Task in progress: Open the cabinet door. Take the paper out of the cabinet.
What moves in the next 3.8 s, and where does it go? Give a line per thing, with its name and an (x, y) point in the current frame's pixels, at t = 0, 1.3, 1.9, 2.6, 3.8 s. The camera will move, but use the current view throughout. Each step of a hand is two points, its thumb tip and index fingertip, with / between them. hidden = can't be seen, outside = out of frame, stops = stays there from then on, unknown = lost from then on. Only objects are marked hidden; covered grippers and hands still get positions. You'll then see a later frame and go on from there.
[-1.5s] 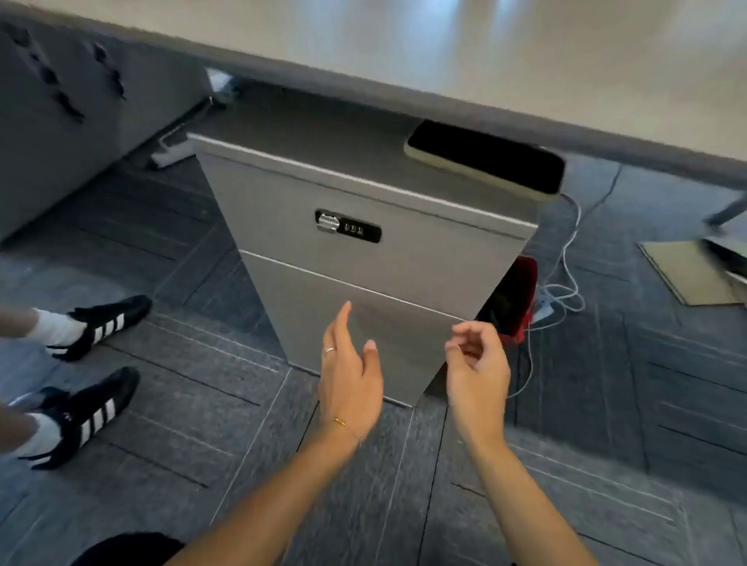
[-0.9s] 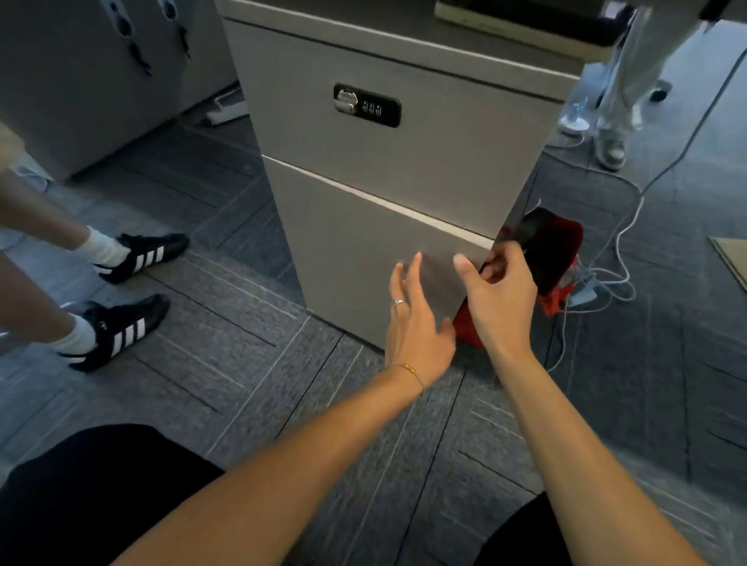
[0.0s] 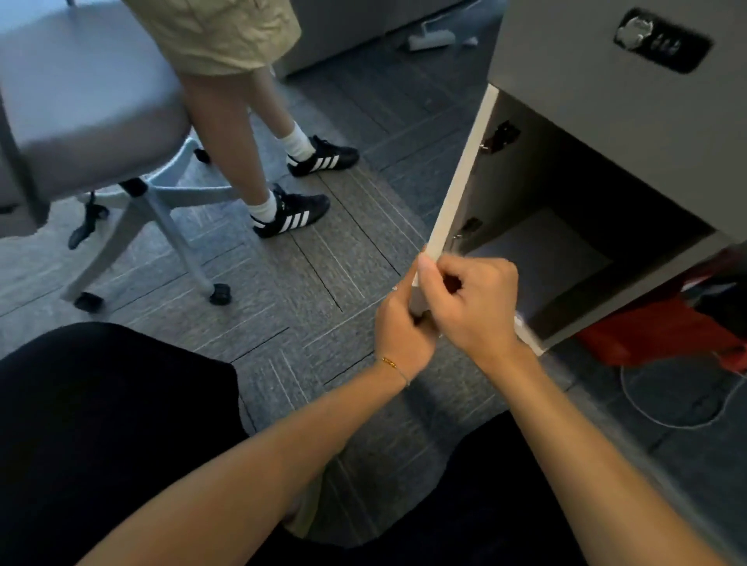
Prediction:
grey hinged cabinet door: (449, 222) (410, 198) (384, 164) stops
left hand: (425, 282)/(428, 285) (331, 216)/(299, 200) (494, 264)/(500, 248) (484, 263)/(474, 263) (483, 264)/(480, 266)
right hand: (426, 250)/(449, 298) (317, 181)/(319, 225) (512, 238)/(493, 238) (522, 301)/(527, 297) (519, 313)/(532, 306)

